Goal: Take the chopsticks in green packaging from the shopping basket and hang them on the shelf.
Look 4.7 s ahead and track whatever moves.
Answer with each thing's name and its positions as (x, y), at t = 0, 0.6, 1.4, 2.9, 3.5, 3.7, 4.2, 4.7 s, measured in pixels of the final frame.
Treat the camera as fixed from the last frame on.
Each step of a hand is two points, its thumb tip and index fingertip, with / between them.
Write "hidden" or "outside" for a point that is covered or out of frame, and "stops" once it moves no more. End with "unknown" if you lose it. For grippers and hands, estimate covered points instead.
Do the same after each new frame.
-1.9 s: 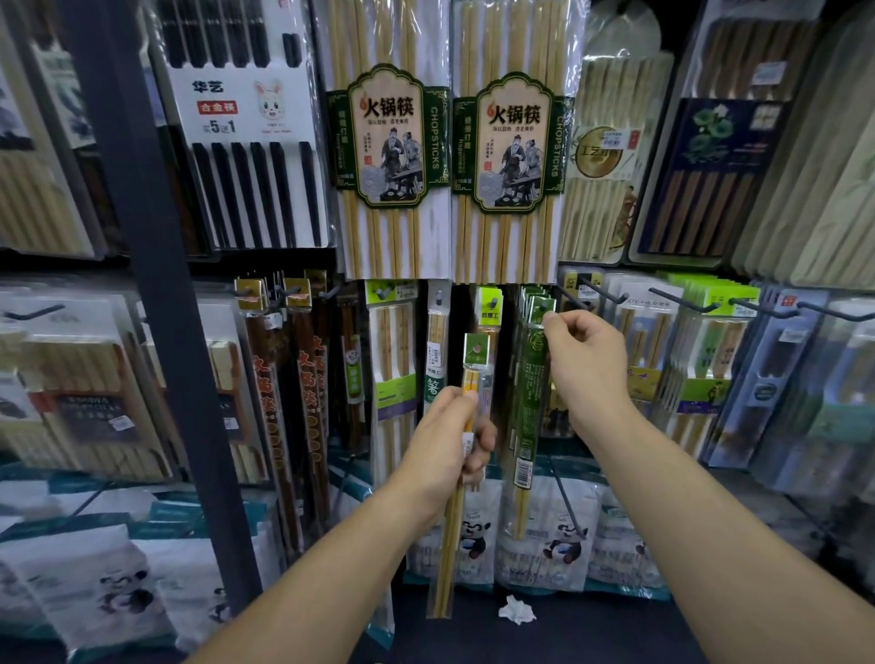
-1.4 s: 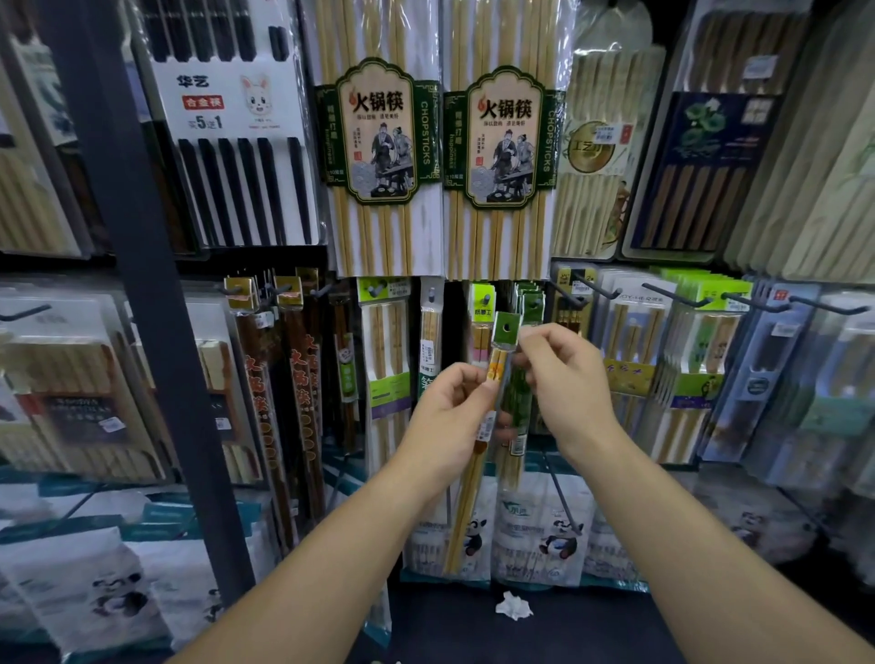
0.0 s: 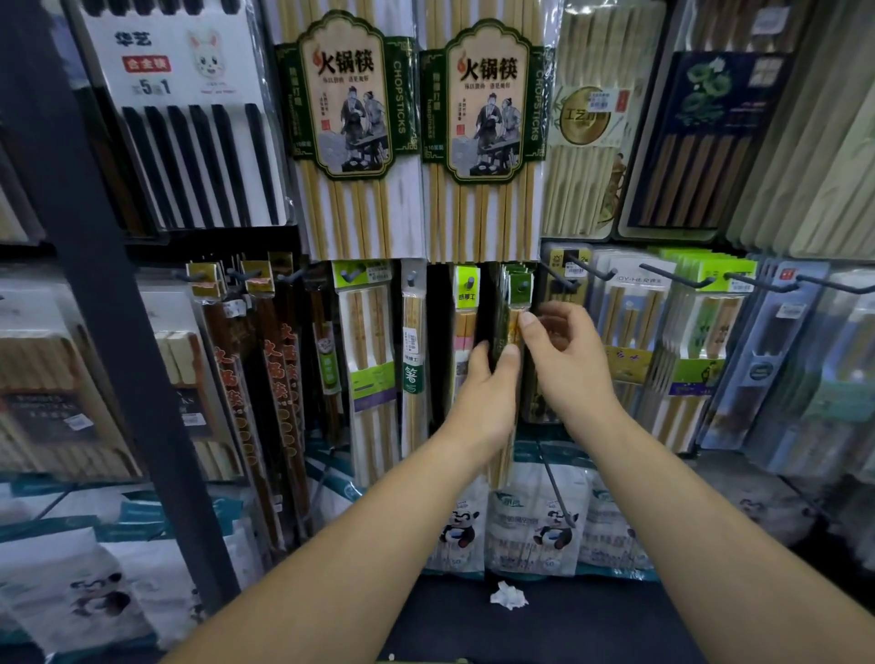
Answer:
green-topped chopstick pack, orange band: (509, 376) (507, 350) (514, 363) stops
left hand: (510, 340)/(486, 330) (504, 321)/(486, 311) (470, 591)/(474, 599) outside outside outside outside outside
right hand: (525, 313)/(531, 305) (516, 317)/(503, 314) (509, 544)/(501, 554) outside outside outside outside outside

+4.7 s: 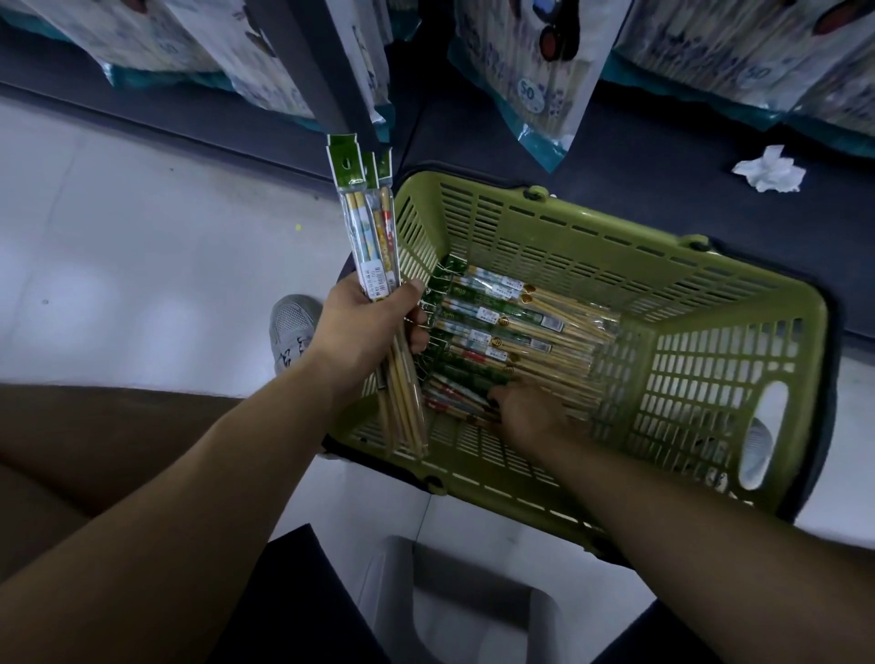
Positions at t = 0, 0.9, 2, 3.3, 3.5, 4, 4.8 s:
bunch of green-topped chopstick packs: (381, 294) (420, 303) (390, 304) (529, 320) (621, 288) hidden hidden
left hand: (418, 281)/(407, 290) (462, 285)/(449, 271) (420, 277)/(412, 286) (583, 273)/(555, 264) (725, 227)/(653, 173) unknown
right hand: (485, 417)/(487, 402) (435, 326)/(434, 318) (498, 429)/(495, 418) (578, 316)/(583, 355) (682, 317)/(685, 376) unknown

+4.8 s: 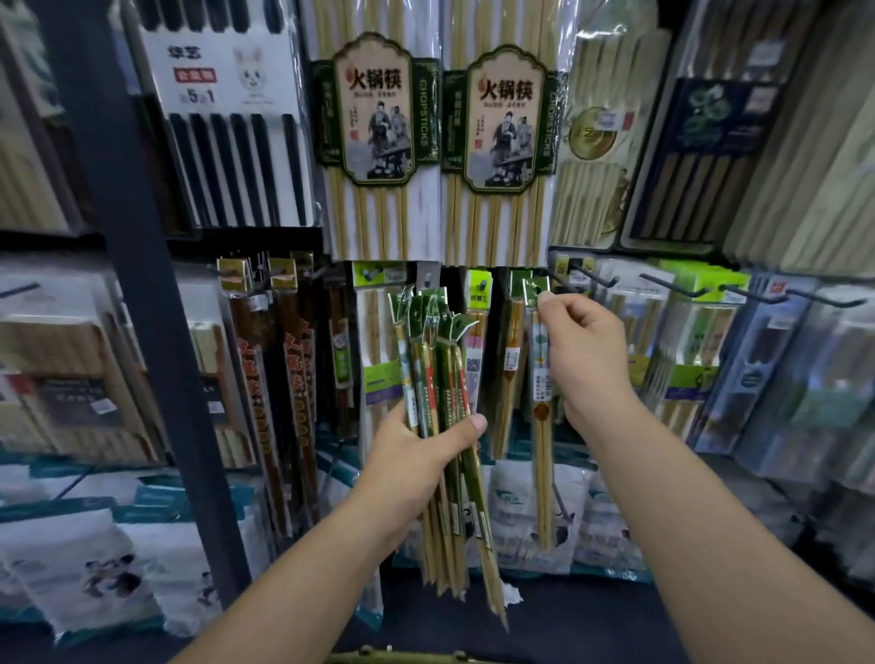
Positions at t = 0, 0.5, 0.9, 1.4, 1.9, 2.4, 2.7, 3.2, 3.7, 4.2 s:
green-topped chopstick pack, blue band: (540, 408) (529, 399) (526, 397) hidden hidden hidden hidden hidden hidden hidden
green-topped chopstick pack, red band: hidden hidden hidden (497, 472) (503, 441) (529, 411) (526, 403) (519, 387) hidden hidden
green-topped chopstick pack, red band: hidden hidden hidden hidden hidden hidden hidden (482, 460) (520, 403) (517, 402)
left hand: (488, 418)/(468, 401) (479, 418)/(461, 403) (483, 413)/(463, 398) (505, 424)/(492, 404) (494, 413)/(482, 400) (481, 411)/(472, 399) (478, 411)/(467, 400) (494, 416)/(481, 400) (470, 413)/(466, 393) (463, 406)/(454, 401)
right hand: (543, 292)/(528, 317) (542, 286)/(533, 323) (534, 298)/(520, 322) (495, 332)/(482, 353) (521, 316)/(508, 335) (535, 295)/(517, 313) (534, 298)/(528, 334) (498, 329)/(484, 345) (538, 288)/(523, 313) (537, 291)/(528, 321)

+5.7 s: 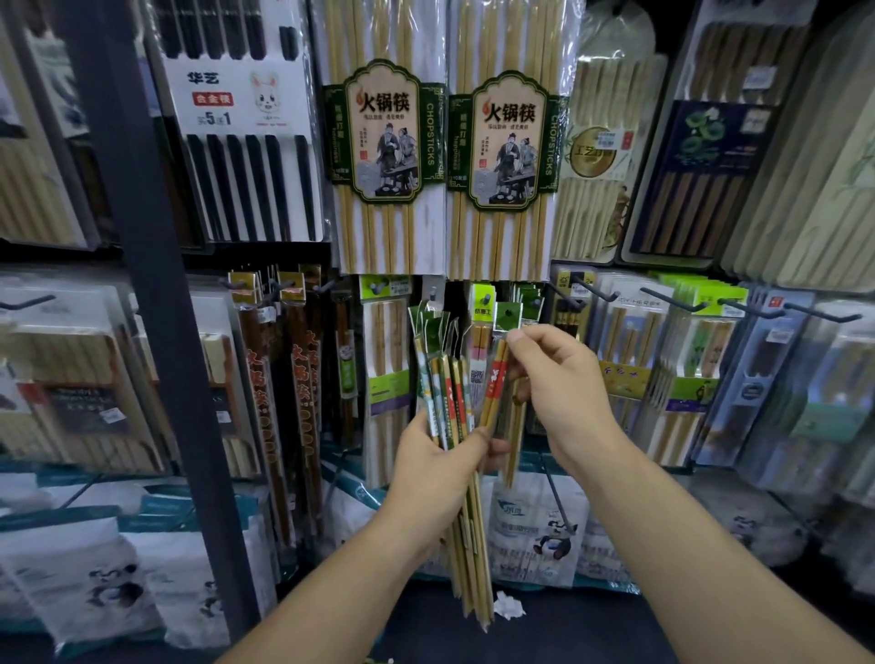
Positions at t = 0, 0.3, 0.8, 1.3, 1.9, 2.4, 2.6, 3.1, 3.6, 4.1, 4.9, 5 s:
green-topped chopstick pack, red band: (484, 438) (531, 415) (536, 417) (516, 393) hidden hidden hidden hidden hidden hidden hidden hidden
green-topped chopstick pack, blue band: hidden hidden hidden (481, 467) (522, 429) (522, 412) (525, 405) (517, 389) hidden hidden hidden hidden
green-topped chopstick pack, red band: hidden hidden hidden hidden hidden hidden (468, 469) (473, 464) (512, 453) (531, 417) (515, 393) (515, 393)
left hand: (480, 428)/(479, 410) (473, 422)/(469, 413) (479, 422)/(472, 407) (490, 427)/(481, 418) (484, 428)/(477, 413) (485, 431)/(477, 412) (486, 428)/(474, 416) (490, 426)/(476, 413) (496, 428)/(483, 416) (489, 433)/(484, 423) (500, 433)/(486, 422) (503, 432)/(490, 415)
right hand: (511, 332)/(496, 346) (540, 310)/(521, 324) (542, 316)/(526, 333) (528, 337)/(520, 351) (538, 318)/(529, 325) (543, 307)/(536, 331) (542, 308)/(530, 332) (543, 312)/(541, 332) (514, 331)/(504, 354) (540, 308)/(525, 328) (523, 330)/(516, 359) (503, 338)/(494, 367)

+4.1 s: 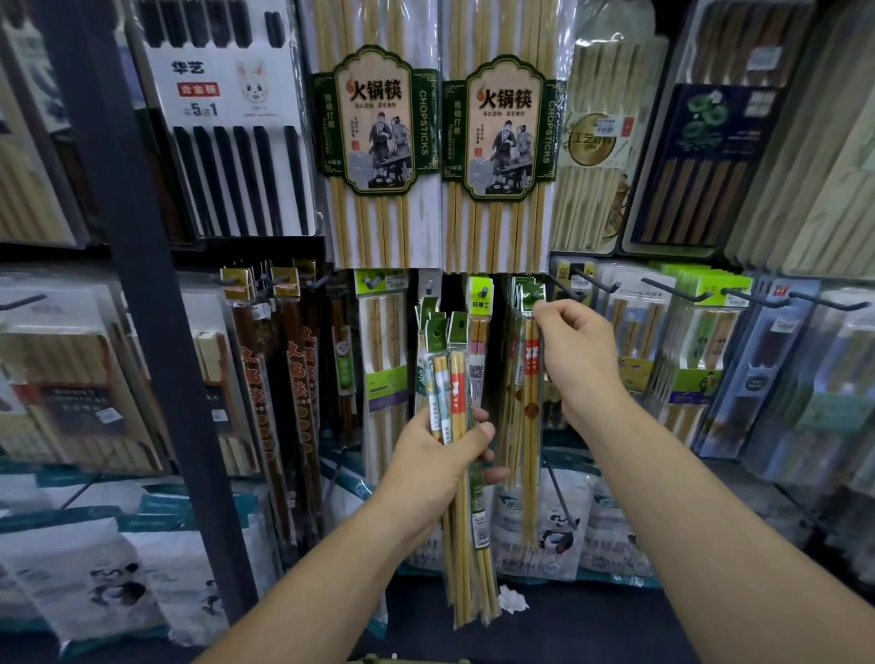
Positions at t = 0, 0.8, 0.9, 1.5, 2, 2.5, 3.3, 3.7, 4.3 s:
bunch of green-topped chopstick packs: (458, 461) (462, 459) (455, 457) (447, 449) (450, 457) (452, 464) (466, 451) (480, 455) (486, 458)
green-topped chopstick pack, red band: (530, 412) (514, 387) (514, 387) (514, 387) (514, 387) (514, 387) hidden hidden hidden
green chopstick pack with barcode: (477, 472) (483, 469) (486, 467) (534, 412) (536, 409) (530, 393) (541, 383) stops
green-topped chopstick pack, red band: hidden hidden hidden (462, 448) (465, 456) (468, 464) (498, 456) (564, 405) (572, 406)
left hand: (489, 429)/(483, 418) (499, 428)/(485, 417) (502, 427)/(489, 410) (491, 421)/(473, 416) (473, 390)/(471, 409) (470, 401)/(471, 402) (492, 403)/(500, 397) (497, 405)/(504, 398) (510, 404)/(502, 386)
right hand: (539, 301)/(523, 321) (522, 323)/(515, 353) (501, 332)/(492, 361) (539, 301)/(528, 327) (542, 300)/(539, 335) (537, 297)/(536, 327) (522, 324)/(511, 341) (592, 296)/(578, 313) (591, 297)/(579, 326)

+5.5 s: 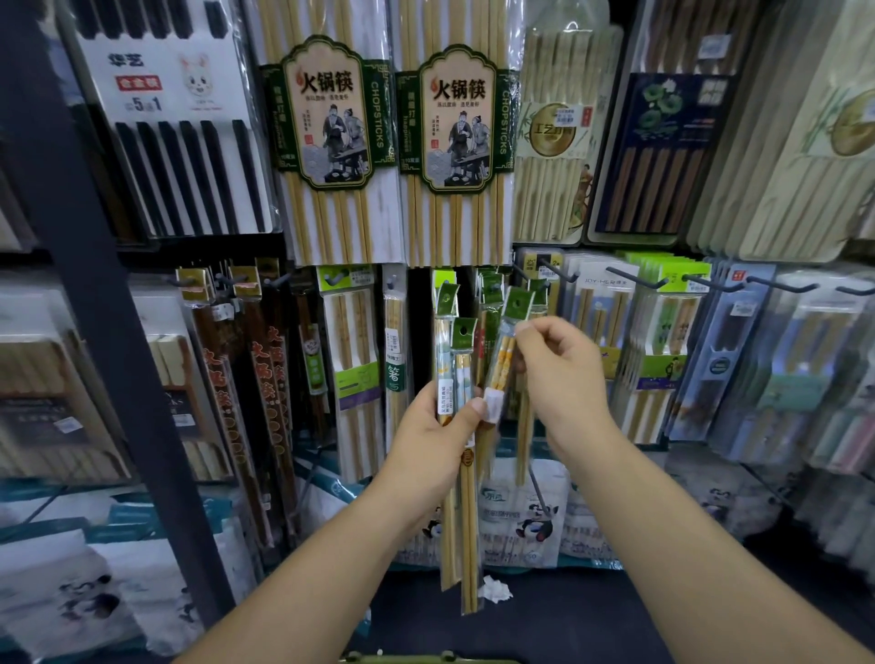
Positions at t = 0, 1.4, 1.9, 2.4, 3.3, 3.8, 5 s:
bunch of green-topped chopstick packs: (458, 445) (445, 425) (445, 431) (458, 425) hidden hidden hidden
green-topped chopstick pack, orange band: (489, 418) (527, 388) hidden hidden hidden hidden hidden
green-topped chopstick pack, blue band: (468, 461) (489, 432) (530, 399) (527, 384) (524, 386) (524, 386) hidden
green chopstick pack with barcode: hidden hidden (456, 417) (473, 404) (549, 412) (546, 409) (537, 400)
green-topped chopstick pack, pale blue band: hidden (442, 425) (439, 431) (450, 427) (463, 420) (464, 421) (519, 399)
left hand: (477, 396)/(478, 382) (467, 380)/(484, 397) (459, 379)/(461, 399) (469, 384)/(480, 392) (481, 393)/(501, 398) (474, 385)/(505, 400) (537, 358)/(540, 367)
right hand: (520, 323)/(507, 341) (529, 311)/(516, 326) (556, 288)/(547, 316) (546, 304)/(538, 330) (553, 291)/(549, 326) (556, 290)/(567, 326) (556, 284)/(551, 316)

